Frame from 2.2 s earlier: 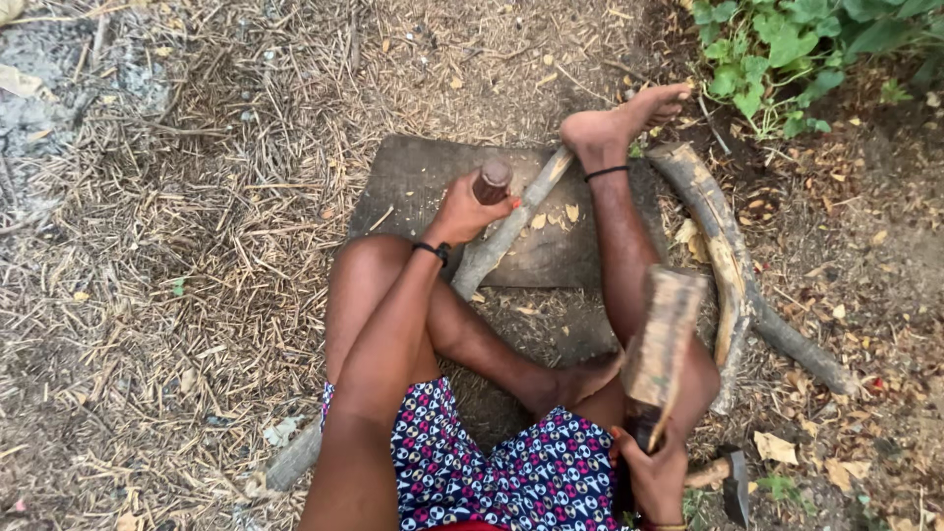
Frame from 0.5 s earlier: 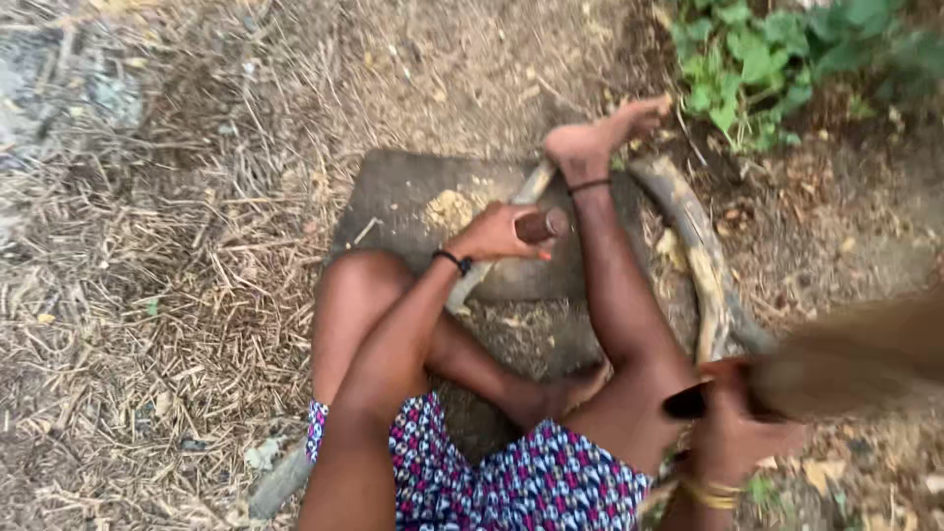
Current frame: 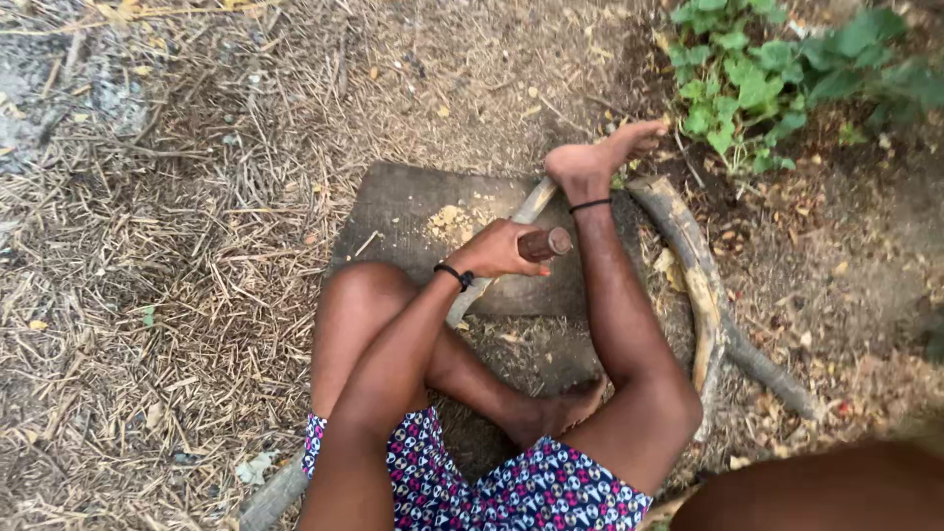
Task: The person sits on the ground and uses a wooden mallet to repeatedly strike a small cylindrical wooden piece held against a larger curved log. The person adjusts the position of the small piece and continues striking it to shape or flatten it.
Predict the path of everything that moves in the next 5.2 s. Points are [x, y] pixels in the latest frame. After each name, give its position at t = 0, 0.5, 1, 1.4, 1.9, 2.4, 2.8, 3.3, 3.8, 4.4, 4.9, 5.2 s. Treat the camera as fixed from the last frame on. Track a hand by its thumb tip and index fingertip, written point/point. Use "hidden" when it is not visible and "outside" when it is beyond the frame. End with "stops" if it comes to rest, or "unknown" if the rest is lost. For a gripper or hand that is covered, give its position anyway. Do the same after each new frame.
wooden mallet with dark handle: [756, 371] [694, 341] [903, 376] [587, 307] [681, 380] [639, 363] [639, 359] [660, 364] [894, 485] [827, 326] [764, 363] [696, 329]
chisel with cylindrical wooden handle: [540, 246] [533, 246] [535, 248] [525, 251] [489, 204] [534, 230] [540, 235] [530, 213] [558, 231] [559, 235] [557, 249] [549, 246]
left hand: [545, 277]/[538, 251] [540, 274]/[537, 242] [539, 277]/[530, 253] [535, 276]/[533, 256] [512, 212]/[501, 191] [557, 259]/[544, 219] [557, 263]/[543, 232] [550, 235]/[539, 212] [567, 259]/[551, 233] [564, 261]/[552, 235] [560, 281]/[549, 259] [555, 274]/[543, 251]
right hand: [609, 123]/[676, 131] [616, 369]/[670, 342] [618, 122]/[660, 145] [591, 384]/[622, 361] [630, 438]/[631, 447] [608, 430]/[621, 429] [610, 428]/[620, 422] [617, 429]/[635, 427] [666, 125]/[644, 141] [609, 180]/[641, 176] [629, 269]/[668, 260] [660, 129]/[650, 147]

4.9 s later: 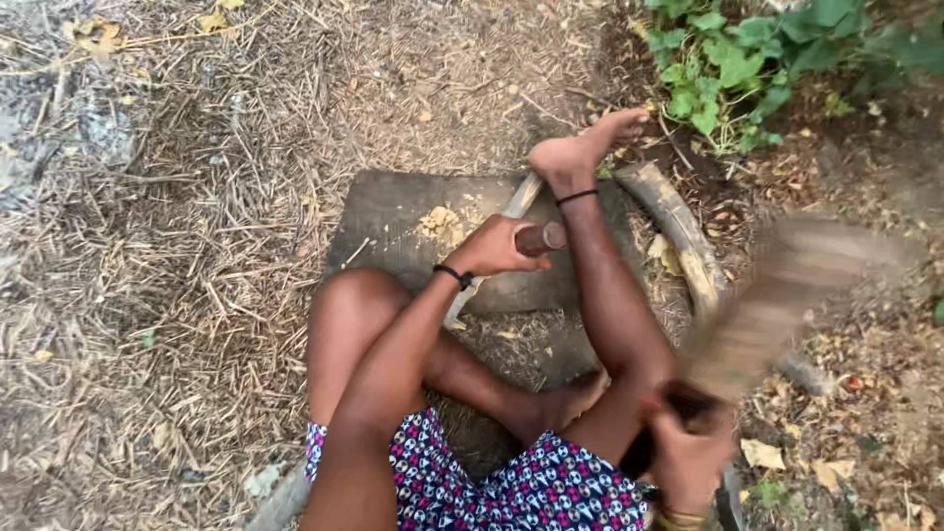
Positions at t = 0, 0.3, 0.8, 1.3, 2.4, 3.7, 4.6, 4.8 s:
wooden mallet with dark handle: [745, 336] [677, 309] [585, 271] [830, 449] [805, 339] [629, 336] [615, 328] [658, 332]
chisel with cylindrical wooden handle: [535, 240] [528, 238] [515, 252] [520, 251] [519, 246] [485, 217] [488, 218] [478, 219]
left hand: [541, 272]/[529, 251] [535, 265]/[522, 243] [530, 271]/[520, 245] [529, 275]/[525, 246] [527, 270]/[522, 245] [507, 235]/[499, 213] [511, 244]/[503, 222] [505, 240]/[495, 219]
right hand: [606, 254]/[646, 243] [628, 112]/[621, 130] [571, 343]/[597, 313] [601, 91]/[621, 128] [684, 360]/[696, 364] [600, 410]/[611, 408] [591, 402]/[612, 398] [611, 402]/[644, 392]

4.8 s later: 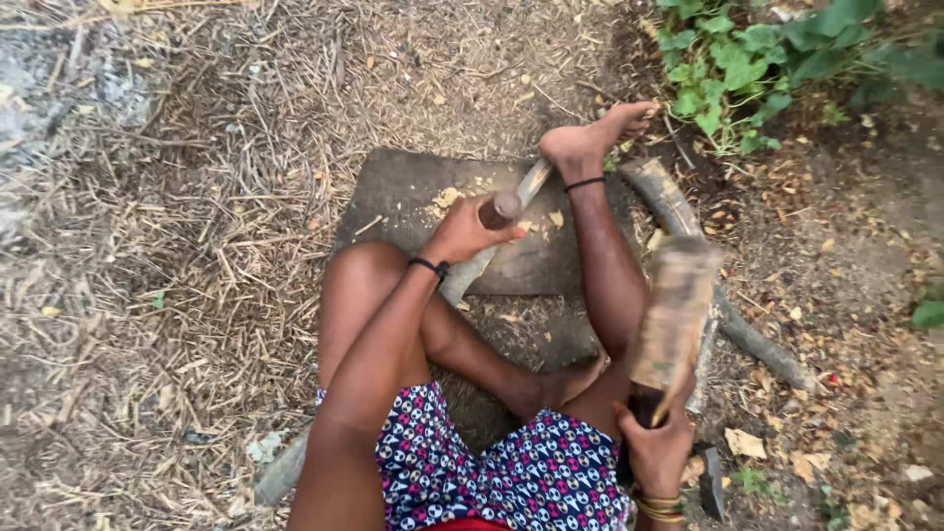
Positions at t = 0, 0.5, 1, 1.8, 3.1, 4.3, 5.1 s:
wooden mallet with dark handle: [668, 336] [927, 336] [620, 267] hidden [823, 307] [697, 419] [706, 411]
chisel with cylindrical wooden handle: [499, 212] [534, 214] [536, 227] [530, 226] [526, 232] [528, 228] [532, 238]
left hand: [524, 235]/[516, 213] [547, 237]/[535, 212] [547, 251]/[535, 227] [537, 254]/[533, 227] [530, 255]/[529, 227] [553, 256]/[536, 224] [552, 263]/[538, 235]
right hand: [617, 403]/[650, 395] [643, 101]/[634, 124] [600, 342]/[643, 318] [636, 105]/[639, 136] [597, 153]/[639, 157] [635, 481]/[647, 480] [652, 105]/[650, 136]

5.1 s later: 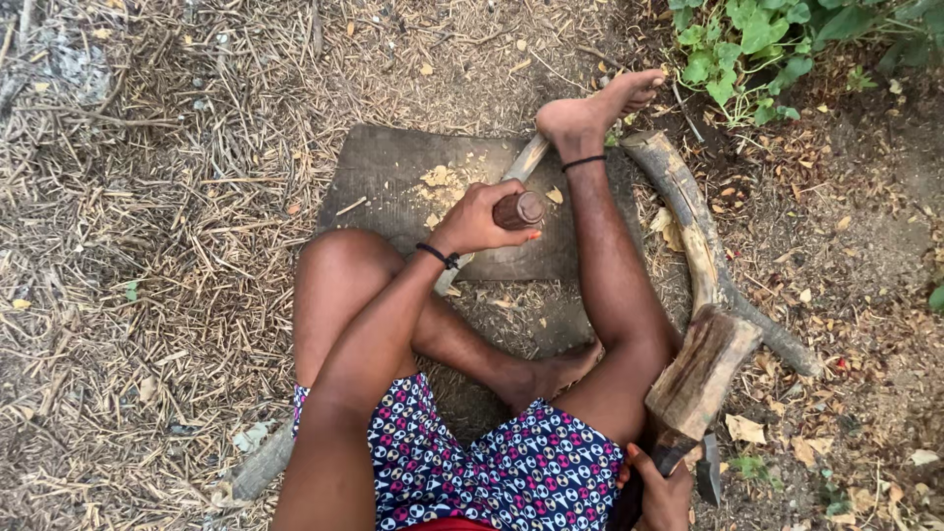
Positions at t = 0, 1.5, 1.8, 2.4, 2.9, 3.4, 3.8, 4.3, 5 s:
wooden mallet with dark handle: [698, 386] [618, 222] [684, 276] [662, 282] [646, 287] [719, 265] [785, 244] [804, 422] [590, 231]
chisel with cylindrical wooden handle: [516, 212] [534, 194] [533, 213] [540, 218] [532, 224] [533, 225] [530, 222] [526, 234] [519, 209]
left hand: [537, 238]/[523, 209] [547, 229]/[541, 196] [544, 233]/[535, 204] [547, 248]/[540, 213] [546, 253]/[545, 220] [542, 255]/[531, 226] [531, 248]/[528, 217] [532, 267]/[534, 239] [526, 243]/[531, 209]
right hand: [645, 68]/[645, 103] [603, 230]/[640, 210] [623, 315]/[670, 296] [595, 73]/[648, 108] [620, 310]/[657, 297] [656, 82]/[648, 117] [601, 194]/[634, 180] [648, 154]/[661, 166] [591, 260]/[636, 242]

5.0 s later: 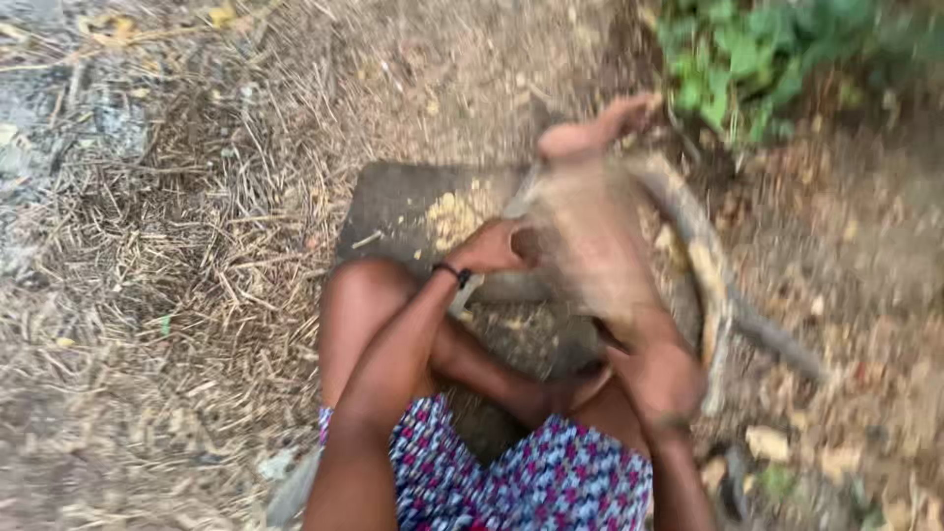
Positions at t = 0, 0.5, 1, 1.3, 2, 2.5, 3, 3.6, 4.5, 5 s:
wooden mallet with dark handle: [594, 258] [643, 381] [650, 376] [604, 371] [599, 362] [872, 386] [580, 279] [923, 358] [680, 356] [660, 345]
chisel with cylindrical wooden handle: [525, 242] [455, 209] [510, 226] [524, 245] [524, 250] [517, 249] [512, 251] [520, 252] [467, 213] [507, 235]
left hand: [533, 274]/[537, 241] [478, 208]/[466, 194] [533, 243]/[515, 218] [546, 265]/[531, 239] [547, 266]/[529, 240] [539, 266]/[524, 244] [531, 272]/[523, 259] [540, 276]/[528, 250] [494, 218]/[477, 210] [530, 247]/[514, 229]
right hand: [597, 286]/[639, 267] [625, 465]/[640, 450] [623, 458]/[631, 453] [599, 458]/[612, 448] [595, 447]/[611, 439] [746, 393]/[783, 380] [608, 360]/[642, 316] [836, 321]/[884, 315] [641, 436]/[649, 436] [634, 422]/[641, 416]

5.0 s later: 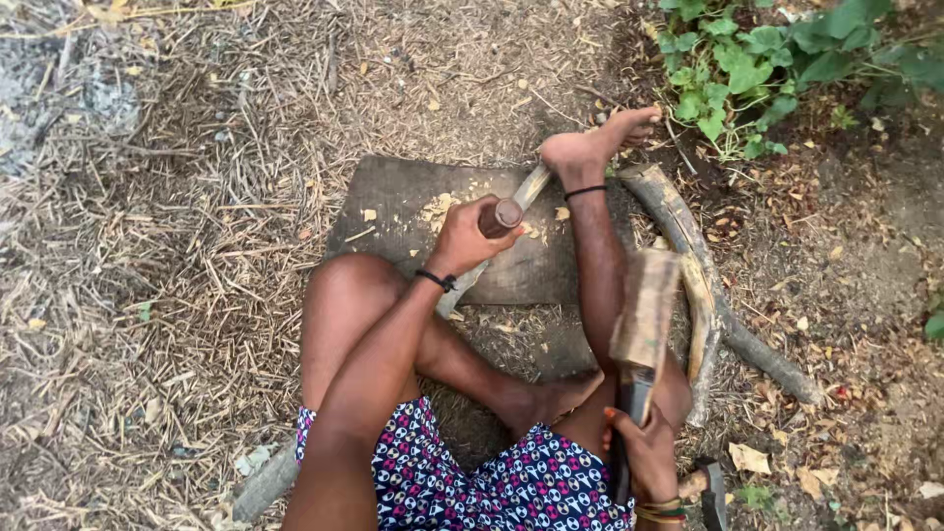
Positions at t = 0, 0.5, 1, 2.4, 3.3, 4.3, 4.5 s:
wooden mallet with dark handle: [642, 336] [596, 327] [701, 317] [909, 301] [817, 210] [650, 348] [644, 336]
chisel with cylindrical wooden handle: [499, 218] [507, 227] [480, 198] [510, 226] [514, 231] [499, 214] [509, 222]
left hand: [521, 231]/[506, 213] [529, 241]/[515, 223] [511, 206]/[493, 193] [523, 254]/[518, 231] [528, 256]/[519, 231] [518, 231]/[514, 210] [521, 242]/[517, 220]
right hand: [613, 411]/[620, 406] [587, 408]/[606, 402] [627, 389]/[649, 382] [740, 288]/[766, 298] [657, 289]/[676, 293] [613, 427]/[625, 423] [609, 414]/[618, 413]

